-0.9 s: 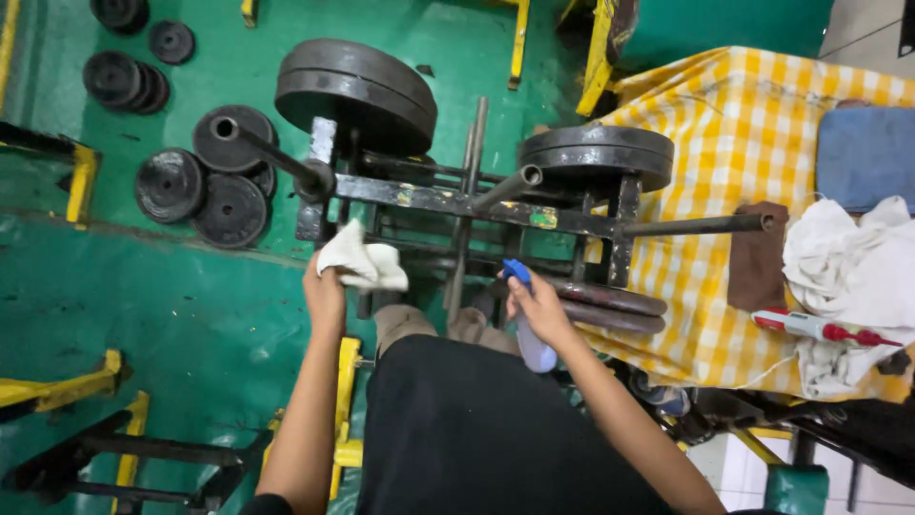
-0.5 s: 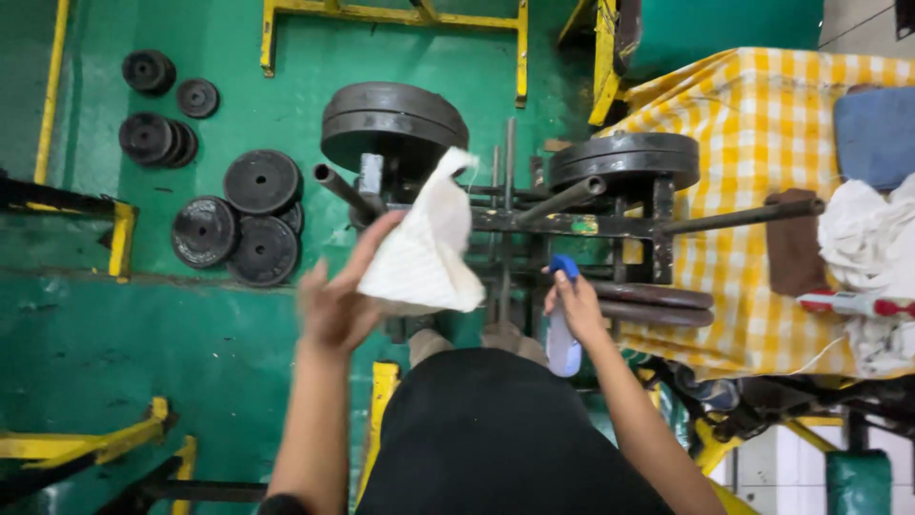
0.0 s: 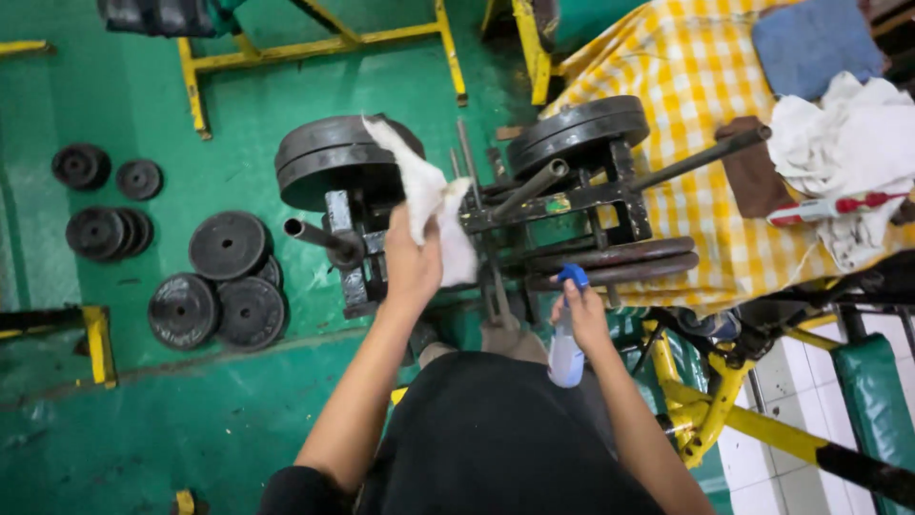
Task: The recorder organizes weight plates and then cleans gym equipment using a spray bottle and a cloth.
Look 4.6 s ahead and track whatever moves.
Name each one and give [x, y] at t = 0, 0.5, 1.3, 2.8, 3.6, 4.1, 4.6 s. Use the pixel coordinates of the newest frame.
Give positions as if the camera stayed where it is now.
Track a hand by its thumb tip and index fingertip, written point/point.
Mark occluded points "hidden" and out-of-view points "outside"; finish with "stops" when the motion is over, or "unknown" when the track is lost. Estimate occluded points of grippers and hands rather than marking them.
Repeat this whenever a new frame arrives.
white cleaning cloth: [433, 207] [420, 226] [464, 222] [476, 304] [483, 200] [580, 160] [517, 222]
spray bottle with blue nozzle: [568, 332] [569, 312] [601, 276] [459, 328] [462, 330] [425, 346] [419, 326]
left hand: [433, 219]/[434, 196] [437, 267]/[424, 218] [456, 232]/[431, 209] [475, 334]/[467, 307] [474, 305]/[445, 274] [432, 317]/[417, 291] [432, 316]/[431, 267]
right hand: [569, 282]/[554, 281] [576, 263]/[557, 263] [591, 229]/[567, 234] [487, 322]/[483, 297] [504, 193]/[526, 150] [608, 164]/[642, 149] [545, 228]/[556, 195]

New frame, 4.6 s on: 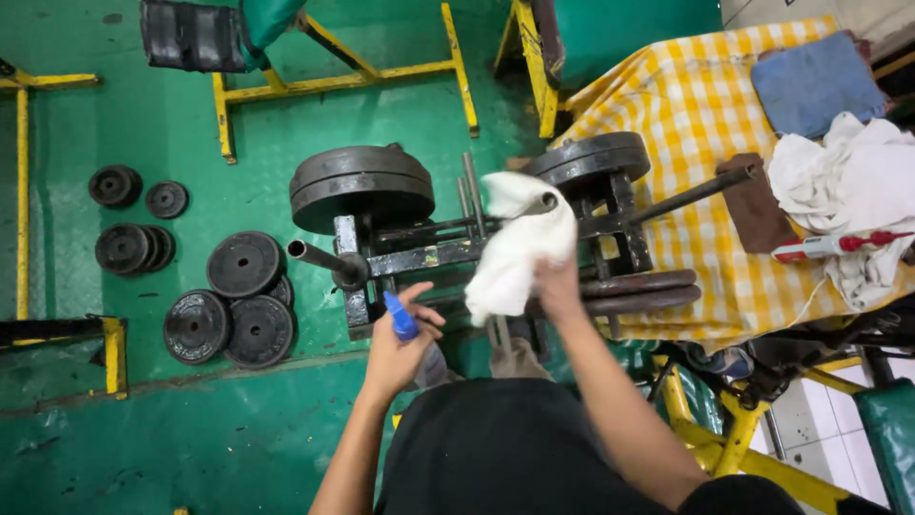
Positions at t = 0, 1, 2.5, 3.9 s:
white cleaning cloth: [518, 246] [510, 216] [475, 243] [576, 241]
spray bottle with blue nozzle: [416, 343] [467, 338] [439, 359] [487, 322]
left hand: [430, 334]/[431, 287] [485, 311]/[469, 282] [436, 338]/[427, 289] [507, 309]/[493, 273]
right hand: [544, 253]/[556, 221] [528, 213]/[531, 196] [493, 240]/[509, 220] [604, 224]/[577, 224]

